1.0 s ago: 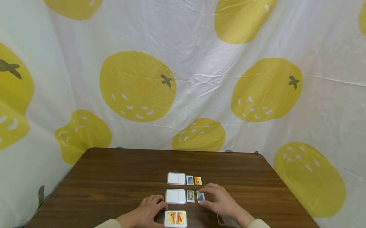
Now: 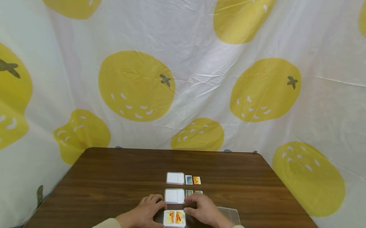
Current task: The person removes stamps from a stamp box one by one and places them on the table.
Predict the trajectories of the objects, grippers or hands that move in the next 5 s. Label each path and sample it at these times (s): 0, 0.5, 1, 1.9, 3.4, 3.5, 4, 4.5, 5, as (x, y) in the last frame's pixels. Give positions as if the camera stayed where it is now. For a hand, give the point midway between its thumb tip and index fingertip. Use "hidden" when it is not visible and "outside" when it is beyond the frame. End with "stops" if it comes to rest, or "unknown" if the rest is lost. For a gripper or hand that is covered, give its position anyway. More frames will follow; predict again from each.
orange and yellow stamp: (179, 217) (179, 217) (179, 217) (179, 217) (179, 215) (179, 214) (182, 212) (189, 211) (192, 214)
right hand: (186, 201) (184, 208) (184, 209) (184, 209) (185, 206) (185, 206) (188, 205) (194, 204) (197, 206)

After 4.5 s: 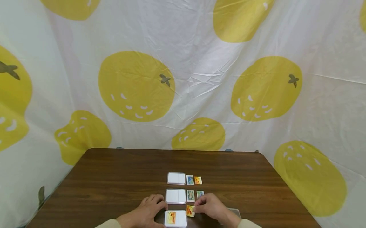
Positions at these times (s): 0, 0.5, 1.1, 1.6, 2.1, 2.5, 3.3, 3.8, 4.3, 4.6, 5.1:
right hand: (196, 204) (199, 207) (196, 205) (196, 205) (193, 203) (189, 202) (181, 204) (177, 208) stops

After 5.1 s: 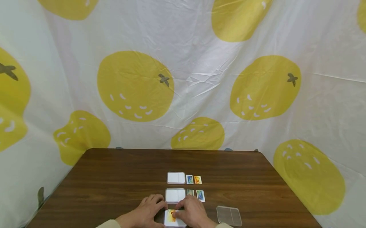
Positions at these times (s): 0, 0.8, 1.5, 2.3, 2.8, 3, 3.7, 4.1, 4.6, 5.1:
orange and yellow stamp: (172, 216) (172, 213) (174, 212) (183, 207) (197, 203) (201, 205) (202, 210) stops
right hand: (176, 207) (178, 206) (179, 204) (188, 201) (201, 198) (205, 199) (206, 203) (206, 203) (206, 203) (205, 200)

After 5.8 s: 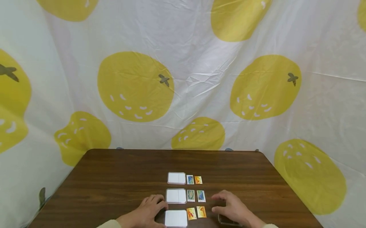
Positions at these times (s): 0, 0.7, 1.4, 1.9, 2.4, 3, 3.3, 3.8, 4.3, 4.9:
clear plastic box lid: (229, 218) (229, 218) (230, 216) (227, 214) (220, 207) (202, 204) (192, 204) (179, 206) (176, 213) (176, 217)
left hand: (171, 212) (171, 212) (171, 212) (171, 212) (171, 210) (171, 201) (174, 200) (176, 201) (174, 205) (173, 211)
right hand: (212, 199) (231, 205) (232, 210) (230, 208) (222, 201) (205, 199) (196, 199) (185, 201) (184, 205) (183, 211)

